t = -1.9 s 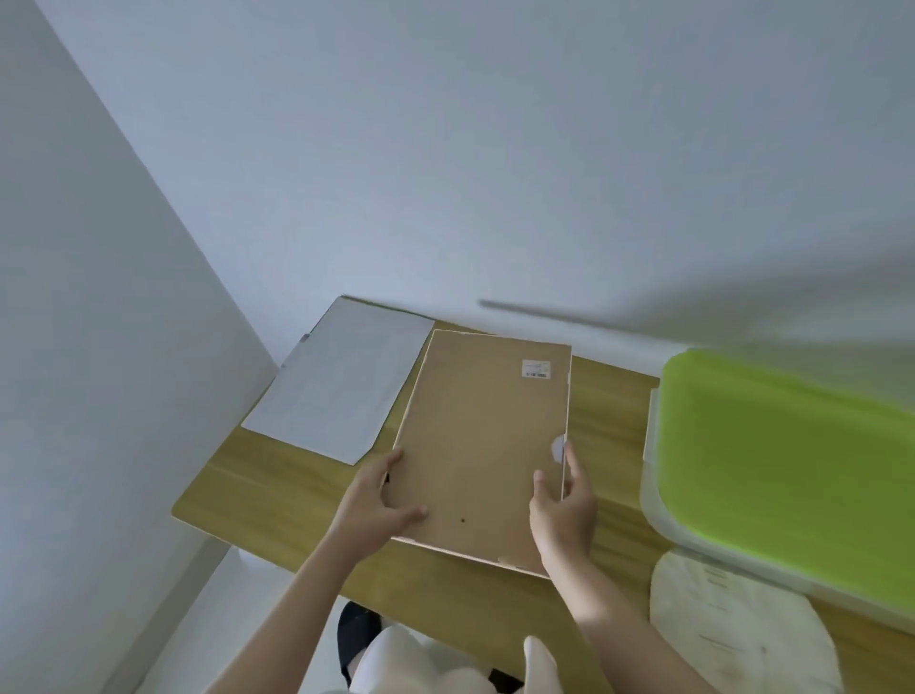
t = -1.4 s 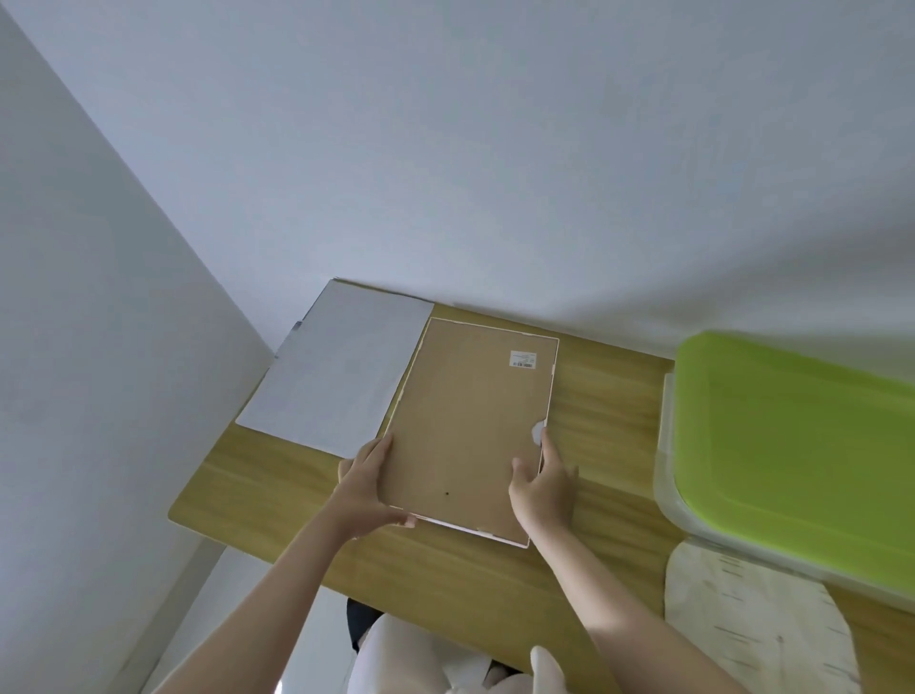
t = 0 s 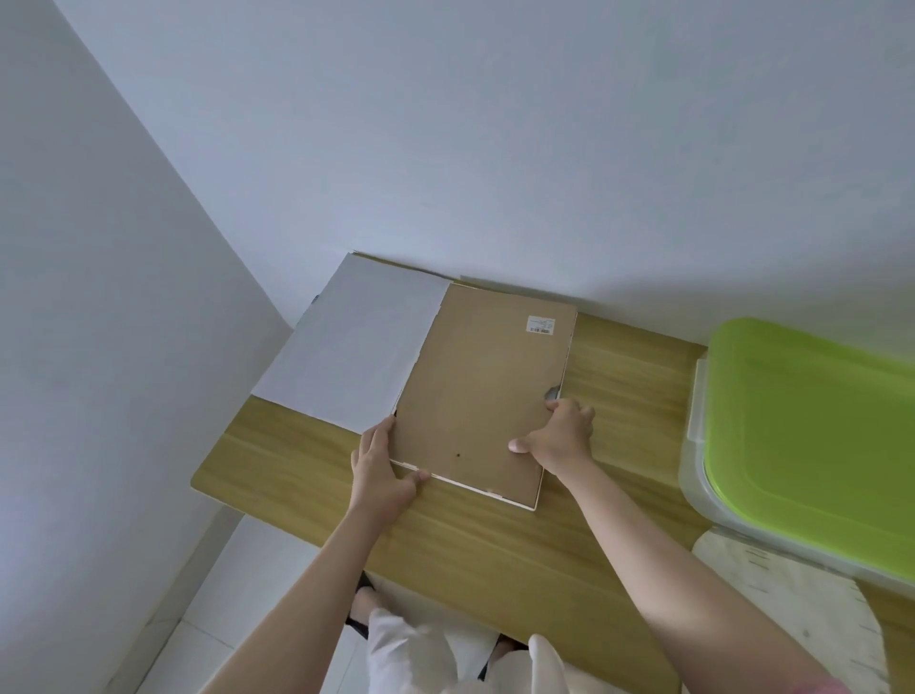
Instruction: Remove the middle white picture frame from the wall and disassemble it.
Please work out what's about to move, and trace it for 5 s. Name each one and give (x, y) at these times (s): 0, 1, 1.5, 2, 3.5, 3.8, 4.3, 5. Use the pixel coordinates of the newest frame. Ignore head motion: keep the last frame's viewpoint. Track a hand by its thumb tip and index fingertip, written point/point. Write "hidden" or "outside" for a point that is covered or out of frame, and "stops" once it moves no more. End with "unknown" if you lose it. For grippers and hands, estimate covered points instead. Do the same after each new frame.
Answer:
large white picture frame: (486, 389) (465, 484) (460, 373) stops
brown backing board: (486, 389) (489, 371) (487, 354) (563, 438) (576, 447) (590, 457) (588, 458) (526, 425)
left hand: (428, 469)/(393, 414) (426, 466)/(393, 402) (428, 453)/(394, 386) (508, 532)/(474, 454) (512, 535)/(488, 467) (517, 541)/(500, 475) (518, 551)/(503, 481) (463, 515)/(446, 454)
right hand: (508, 444)/(548, 408) (513, 447)/(547, 406) (533, 421)/(557, 381) (623, 505)/(640, 461) (631, 518)/(643, 492) (642, 533)/(657, 506) (648, 535)/(661, 507) (581, 489)/(598, 459)

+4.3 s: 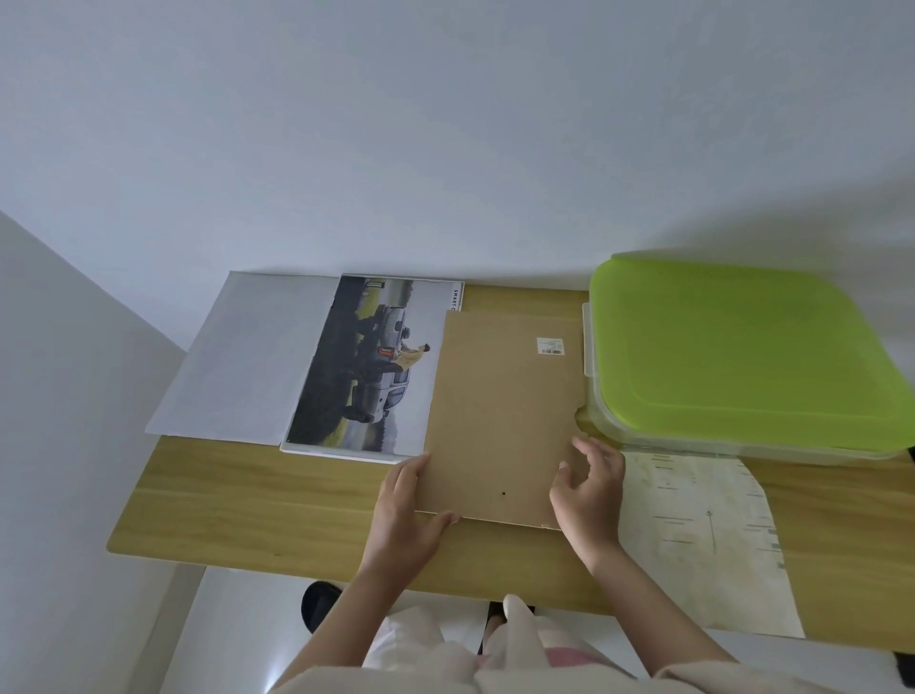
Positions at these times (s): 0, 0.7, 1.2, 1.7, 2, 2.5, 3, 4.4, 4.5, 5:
brown backing board: (505, 415) (443, 400) (508, 405) (530, 395) (524, 388) stops
printed car picture: (372, 365) (372, 365) (372, 365) (372, 365) (372, 365) (372, 365) (370, 362) (375, 249) (404, 246) (571, 347)
left hand: (455, 516)/(428, 457) (397, 498)/(369, 446) (454, 497)/(432, 438) (480, 489)/(463, 443) (479, 483)/(469, 449) (391, 450)/(383, 421) (330, 430)/(312, 367) (320, 398)/(307, 346) (325, 391)/(323, 340) (419, 435)/(423, 372)
right hand: (569, 468)/(575, 441) (503, 444)/(513, 413) (556, 447)/(579, 420) (574, 443)/(596, 422) (553, 456)/(576, 432) (489, 414)/(506, 390) (416, 330)/(448, 305) (409, 189)/(431, 139) (438, 193)/(473, 146) (651, 376)/(716, 356)

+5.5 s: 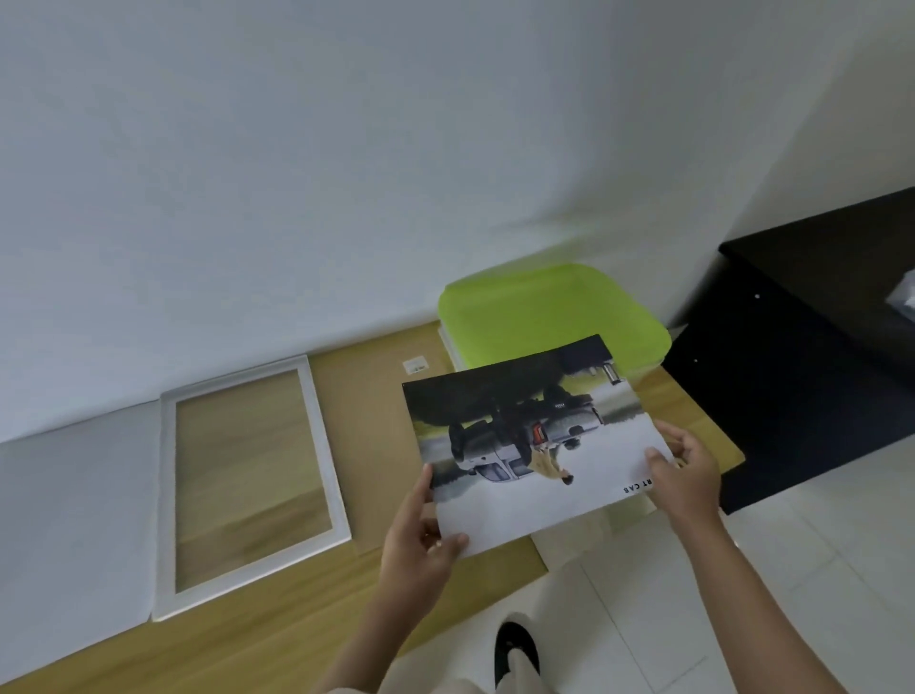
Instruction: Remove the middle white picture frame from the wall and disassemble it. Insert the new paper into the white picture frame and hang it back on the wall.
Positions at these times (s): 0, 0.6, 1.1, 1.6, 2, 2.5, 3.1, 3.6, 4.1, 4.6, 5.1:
printed car picture: (536, 445) (593, 481) (574, 475) (611, 459) stops
white "Document Frame" paper: (74, 529) (74, 529) (74, 529) (74, 529) (74, 529) (74, 529) (76, 542) (34, 535) (18, 481) (224, 478) (242, 472)
left hand: (466, 537)/(432, 464) (578, 559)/(545, 508) (567, 538)/(536, 500) (486, 554)/(468, 517) (164, 614)/(142, 588) outside outside outside outside (161, 572)/(153, 544) (186, 553)/(175, 523)
right hand: (652, 451)/(653, 422) (715, 488)/(710, 462) (679, 461)/(692, 445) (542, 465)/(543, 435) (319, 492)/(315, 461) (142, 475)/(152, 443) (115, 456)/(153, 413) (91, 439)/(90, 393) (108, 382)/(129, 344) (271, 395)/(286, 368) (283, 409)/(307, 380)

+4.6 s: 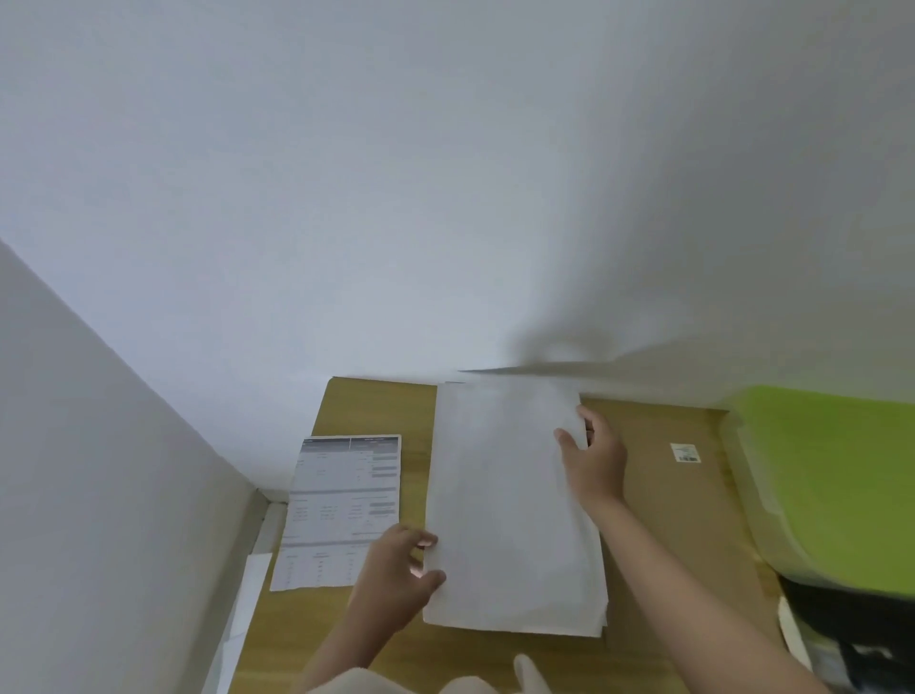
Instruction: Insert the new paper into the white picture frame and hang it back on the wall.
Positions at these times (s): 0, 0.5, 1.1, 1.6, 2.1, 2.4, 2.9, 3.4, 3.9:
brown backing board: (679, 515) (679, 515) (679, 515) (679, 515) (679, 515) (663, 521) (677, 531) (588, 525) (508, 500)
left hand: (445, 569)/(439, 535) (458, 557)/(447, 518) (452, 561)/(448, 523) (462, 541)/(449, 505) (600, 643)/(588, 621) (630, 657)/(608, 629) (654, 652)/(626, 615) (557, 659)/(534, 621) (444, 597)/(424, 564)
right hand: (560, 434)/(577, 411) (549, 445)/(571, 423) (544, 450)/(569, 429) (577, 463)/(601, 443) (719, 606)/(751, 579) (721, 621)/(753, 584) (764, 596)/(787, 564) (667, 588)/(691, 547) (567, 559)/(600, 527)

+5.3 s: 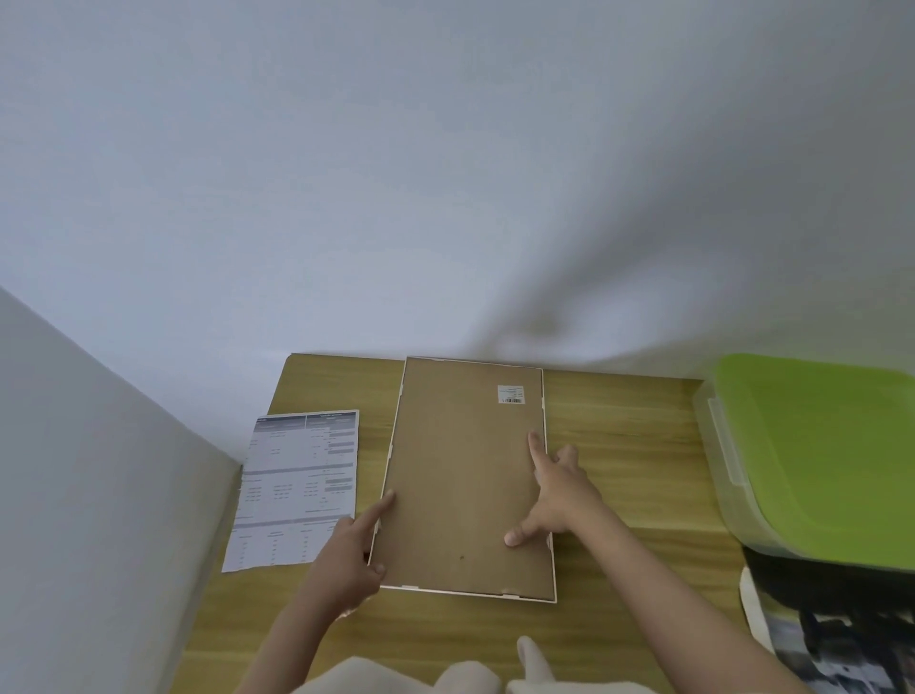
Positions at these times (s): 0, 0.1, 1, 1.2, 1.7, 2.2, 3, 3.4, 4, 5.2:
large white picture frame: (466, 474) (466, 474) (494, 438) (518, 410) (526, 452) (525, 479) (579, 483) (624, 460) (649, 329) outside
brown backing board: (466, 474) (466, 474) (492, 432) (512, 401) (513, 430) (513, 448) (578, 363) hidden hidden hidden
white "Document Frame" paper: hidden hidden hidden hidden hidden hidden hidden (636, 491) (667, 335) outside
left hand: (380, 568)/(393, 489) (379, 567)/(392, 487) (396, 505)/(402, 459) (402, 461)/(410, 406) (418, 441)/(442, 370) (415, 427)/(421, 339) (592, 373)/(634, 242) (744, 376)/(800, 200) (385, 341)/(402, 236) outside
right hand: (501, 544)/(533, 428) (500, 541)/(530, 429) (542, 440)/(594, 394) (565, 421)/(622, 367) (597, 359)/(668, 291) (578, 356)/(641, 285) (506, 516)/(558, 434) (660, 546)/(663, 451) (786, 443)/(816, 361) outside

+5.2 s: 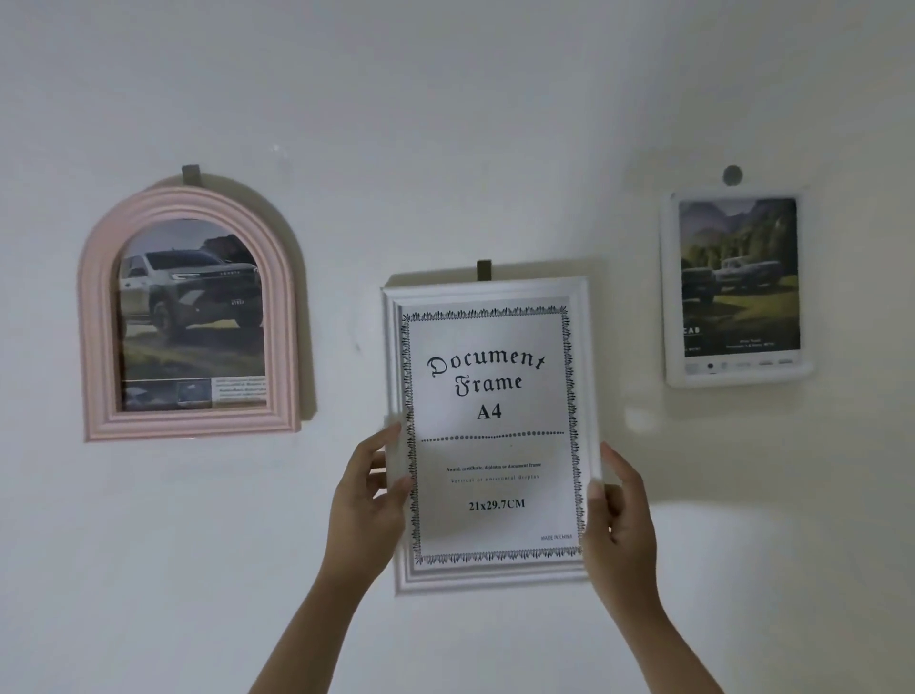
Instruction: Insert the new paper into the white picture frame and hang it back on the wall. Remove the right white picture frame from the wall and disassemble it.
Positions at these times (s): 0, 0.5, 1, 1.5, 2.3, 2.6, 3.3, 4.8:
small white frame with truck picture: (738, 286) (738, 286) (738, 286) (738, 286) (710, 288) (709, 287) (577, 667) outside
left hand: (406, 482)/(406, 429) (392, 566)/(401, 493) (399, 602)/(390, 537) (585, 536)/(572, 462) (701, 391)/(676, 322) (683, 387)/(668, 313) outside/(459, 666) outside
right hand: (596, 488)/(595, 452) (579, 523)/(591, 482) (570, 545)/(595, 499) (700, 483)/(742, 437) (744, 383)/(817, 327) (745, 385)/(816, 328) outside/(684, 632) outside

